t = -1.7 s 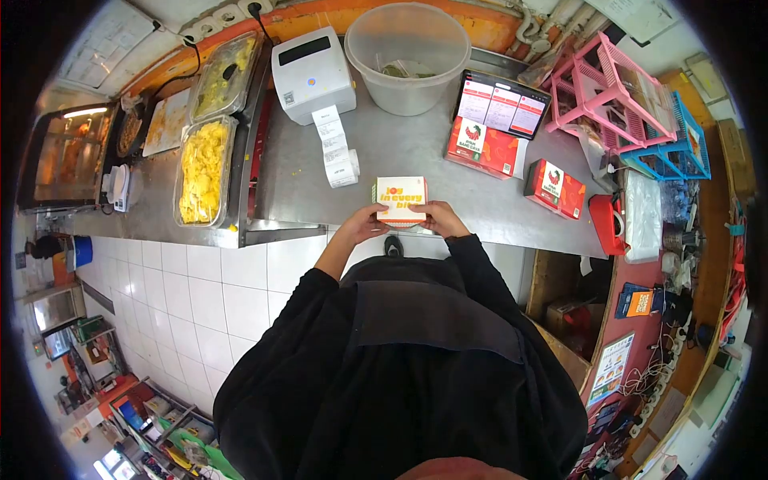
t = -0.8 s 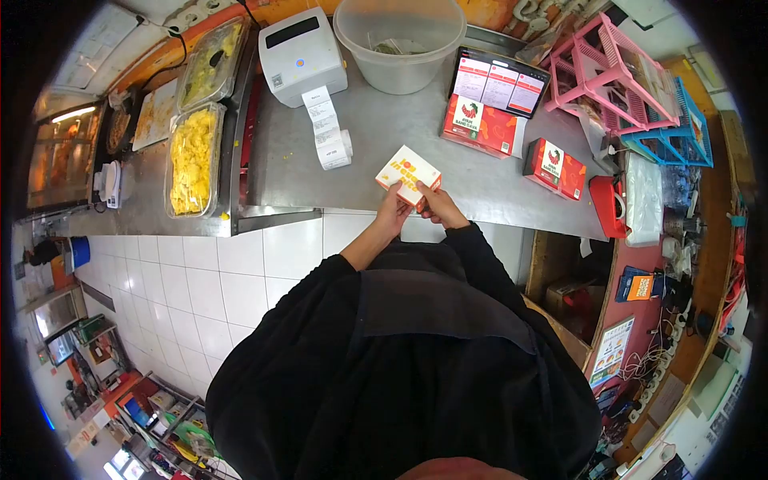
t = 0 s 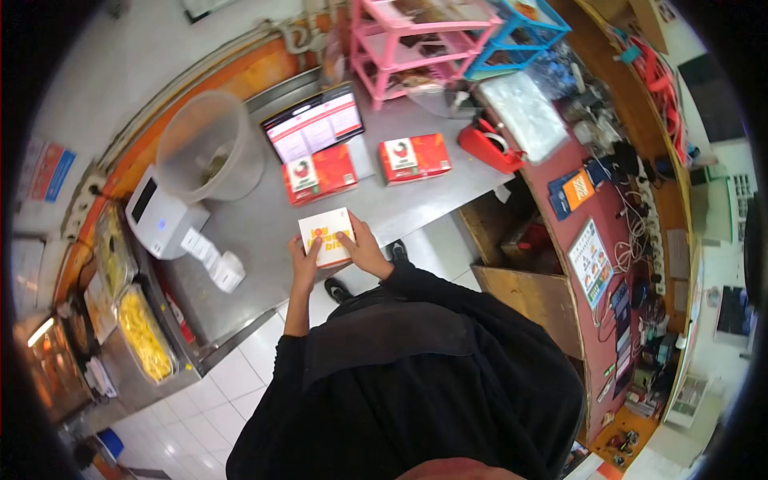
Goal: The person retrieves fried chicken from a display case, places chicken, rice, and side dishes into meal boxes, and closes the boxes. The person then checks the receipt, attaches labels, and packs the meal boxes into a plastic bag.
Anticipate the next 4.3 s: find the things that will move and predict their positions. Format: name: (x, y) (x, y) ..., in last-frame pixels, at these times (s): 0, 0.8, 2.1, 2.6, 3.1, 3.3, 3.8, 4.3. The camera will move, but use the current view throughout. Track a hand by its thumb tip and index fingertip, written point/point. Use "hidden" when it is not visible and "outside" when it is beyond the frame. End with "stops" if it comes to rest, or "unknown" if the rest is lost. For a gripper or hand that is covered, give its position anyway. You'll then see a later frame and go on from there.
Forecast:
small white and yellow food box: (328, 236) (425, 172) (367, 212) (354, 228) (358, 223) (354, 217) (352, 208) (349, 206)
white printed receipt: (360, 157) (360, 157) (360, 157) (360, 167) (367, 154) (391, 174) (418, 181) (403, 193)
left hand: (318, 238)/(304, 233) (416, 171)/(410, 166) (343, 219)/(372, 210) (352, 235)/(330, 224) (366, 246)/(348, 213) (354, 240)/(341, 206) (352, 234)/(336, 193) (347, 227)/(341, 199)
right hand: (342, 233)/(348, 210) (523, 146)/(521, 149) (390, 203)/(412, 182) (369, 179)/(366, 158) (375, 163)/(375, 160) (404, 173)/(408, 168) (421, 176)/(422, 157) (411, 191)/(405, 185)

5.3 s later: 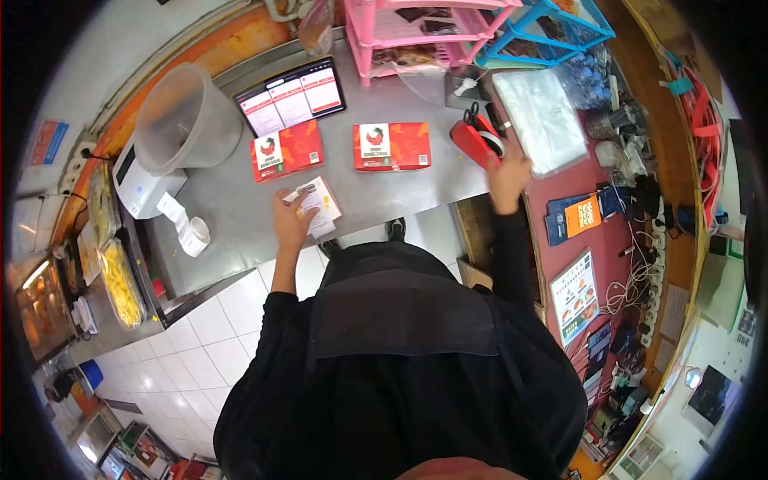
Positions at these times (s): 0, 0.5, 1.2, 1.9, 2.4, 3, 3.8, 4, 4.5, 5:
small white and yellow food box: (312, 205) (314, 205) (312, 206) (312, 206) (280, 230) (219, 184) (261, 155) stops
red chicken meal box: (391, 146) (391, 146) (391, 146) (391, 146) (379, 141) (285, 148) (292, 148) stops
white printed receipt: (313, 210) (316, 208) (313, 209) (312, 206) (277, 232) (214, 189) (262, 155) stops
clear plastic bag: hidden hidden hidden hidden hidden hidden (548, 110) (543, 117) (535, 122) (562, 128)
left hand: (314, 213)/(302, 190) (318, 212)/(306, 192) (318, 231)/(301, 193) (316, 237)/(298, 195) (285, 254)/(259, 222) (218, 221)/(186, 172) (375, 117)/(353, 72) (452, 113)/(451, 76) (513, 105)/(515, 76) (568, 129)/(580, 112)
right hand: (493, 154)/(504, 146) (531, 168)/(528, 167) (365, 184)/(365, 182) (340, 201)/(345, 179) (383, 166)/(357, 122) (296, 188)/(255, 140) (555, 113)/(552, 104) (538, 106)/(537, 104) (540, 123)/(541, 122) (554, 128)/(556, 126)

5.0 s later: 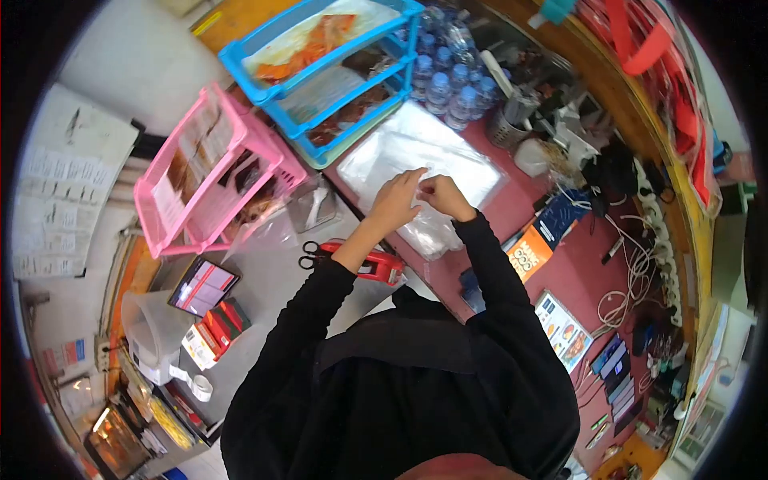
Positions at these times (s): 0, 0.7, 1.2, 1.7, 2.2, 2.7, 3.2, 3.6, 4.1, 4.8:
clear plastic bag: (422, 198) (428, 192) (446, 149) (315, 243) (239, 382) (309, 476) (300, 464) (273, 463) (250, 437) (248, 409)
left hand: (420, 206)/(426, 171) (424, 179)/(421, 170) (411, 171)/(417, 137) (229, 337)/(254, 253) (273, 413)/(278, 409) (298, 459)/(311, 465) outside (283, 478)/outside (254, 440)/(241, 443) (221, 402)/(208, 401)
right hand: (417, 200)/(422, 193) (446, 159)/(443, 169) (572, 99)/(556, 121) (431, 85)/(408, 90) (196, 310)/(187, 298) (320, 468)/(299, 466) (260, 405)/(253, 411) (273, 433)/(250, 441) (248, 409)/(237, 411) (266, 392)/(254, 385)

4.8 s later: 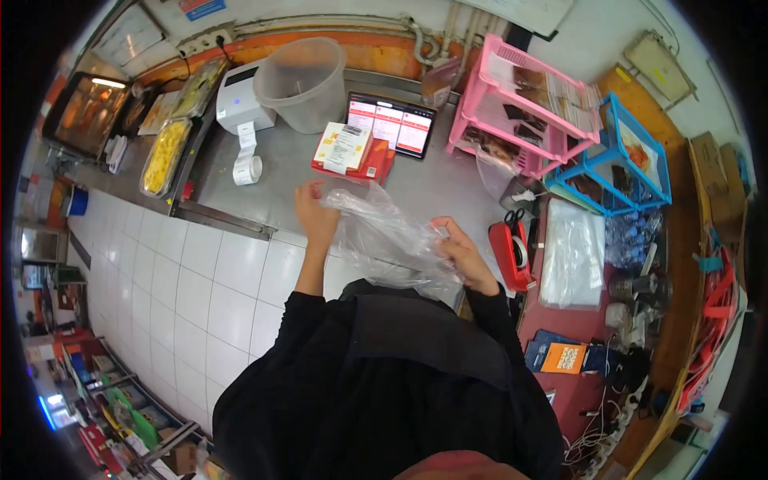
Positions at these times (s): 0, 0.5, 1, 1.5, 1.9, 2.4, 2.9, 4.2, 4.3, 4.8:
small white and yellow food box: (343, 146) (343, 146) (343, 146) (343, 146) (343, 146) (343, 146) (350, 143) (435, 188) (441, 197) (431, 212)
red chicken meal box: (366, 160) (366, 160) (366, 160) (366, 160) (366, 160) (366, 160) (373, 164) (468, 204) (474, 214) (458, 222)
red chicken meal box: (384, 166) (384, 166) (384, 166) (384, 166) (384, 166) (384, 166) (391, 154) (485, 195) (485, 202) (465, 213)
white printed receipt: (344, 149) (344, 149) (344, 149) (344, 149) (344, 149) (344, 149) (351, 145) (440, 190) (446, 199) (434, 214)
clear plastic bag: (386, 238) (447, 220) (438, 216) (439, 212) (431, 211) (415, 199) (422, 212) stops
left hand: (325, 199)/(322, 181) (388, 220)/(398, 211) (381, 234)/(379, 207) (415, 231)/(431, 219) (392, 215)/(400, 197) (328, 173)/(320, 170) (316, 127)/(335, 141) (414, 161)/(423, 176) (420, 168)/(428, 183) (410, 188)/(417, 201)
right hand: (436, 248)/(434, 231) (471, 232)/(485, 206) (469, 227)/(470, 217) (434, 230)/(426, 221) (462, 230)/(452, 200) (421, 217)/(419, 200) (369, 135)/(382, 141) (466, 171)/(459, 179) (471, 184)/(461, 192) (458, 202)/(453, 201)

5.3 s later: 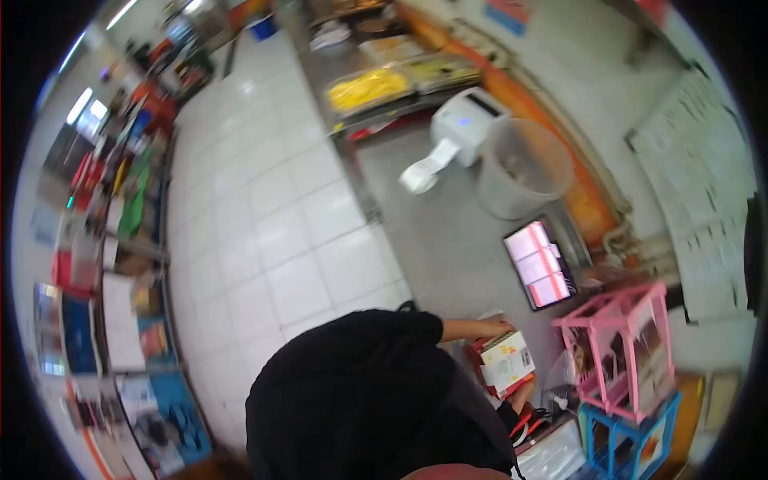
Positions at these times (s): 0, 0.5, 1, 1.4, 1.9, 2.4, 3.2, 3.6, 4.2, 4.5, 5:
red chicken meal box: (490, 354) (484, 358) (484, 363) (513, 388) stops
clear plastic bag: (486, 336) (486, 336) (486, 336) (495, 354) (495, 375) (487, 376) (482, 378) (494, 377) (487, 366) stops
left hand: (519, 324)/(507, 326) (516, 330)/(506, 325) (511, 339)/(509, 322) (475, 332)/(477, 310) (472, 339)/(470, 336) (470, 355)/(468, 341) (464, 364)/(463, 347) (477, 341)/(477, 336) (480, 334)/(493, 329) (487, 333)/(494, 325) (515, 321)/(521, 314)
right hand: (532, 371)/(518, 361) (534, 375)/(525, 365) (534, 379)/(534, 370) (506, 394)/(518, 389) (504, 409)/(502, 405) (506, 398)/(508, 398) (500, 417)/(498, 409) (525, 414)/(525, 415) (493, 394)/(522, 388) (520, 398)/(524, 401) (533, 403)/(552, 384)

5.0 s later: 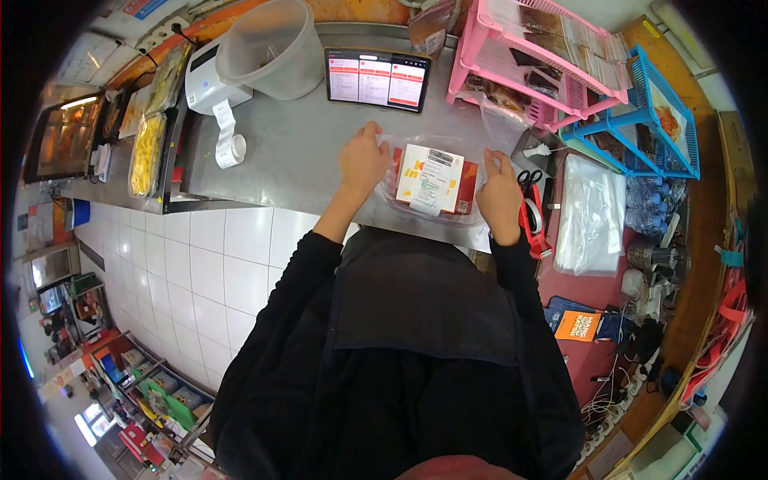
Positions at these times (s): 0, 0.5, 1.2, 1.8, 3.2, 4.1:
clear plastic bag: (432, 192) (424, 207) (403, 173) (395, 167) stops
left hand: (380, 145)/(378, 134) (368, 199)/(368, 169) (391, 144)/(377, 100) (341, 137)/(306, 115) (427, 117)/(396, 79) (426, 117)/(382, 82)
right hand: (492, 184)/(488, 150) (487, 237)/(476, 202) (525, 178)/(515, 153) (669, 291)/(678, 292) (672, 309)/(675, 310) (677, 302)/(682, 306)

